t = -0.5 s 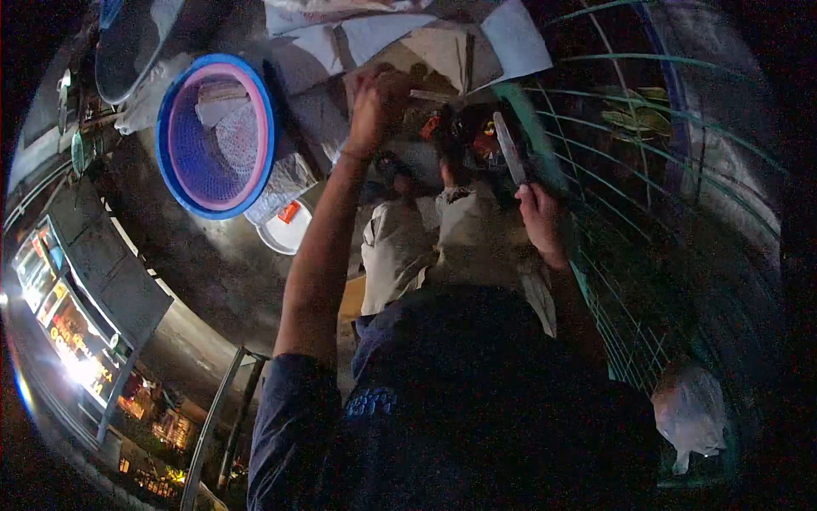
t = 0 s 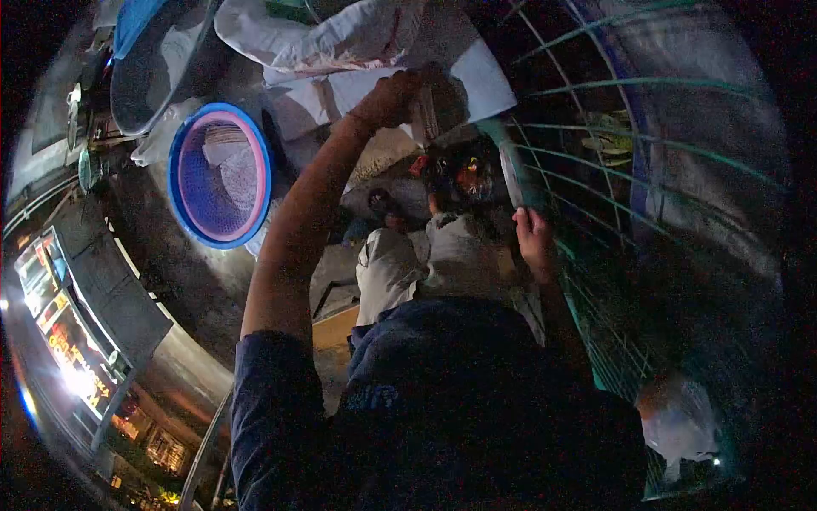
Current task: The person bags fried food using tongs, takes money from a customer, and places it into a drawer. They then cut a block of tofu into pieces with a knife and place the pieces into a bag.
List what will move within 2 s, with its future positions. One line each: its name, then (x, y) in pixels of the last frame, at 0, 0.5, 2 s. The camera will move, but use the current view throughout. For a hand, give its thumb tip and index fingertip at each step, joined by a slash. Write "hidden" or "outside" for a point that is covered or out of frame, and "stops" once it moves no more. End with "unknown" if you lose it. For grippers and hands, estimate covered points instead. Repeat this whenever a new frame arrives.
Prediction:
kitchen knife: (512, 181) (512, 144) (400, 128)
bunch of pale tofu slices: (429, 110) (321, 143) (214, 171)
left hand: (410, 112)/(424, 78) (312, 162)/(301, 136) (210, 191)/(191, 166)
right hand: (520, 209)/(519, 215) (521, 169)/(519, 180) (410, 152)/(420, 137)

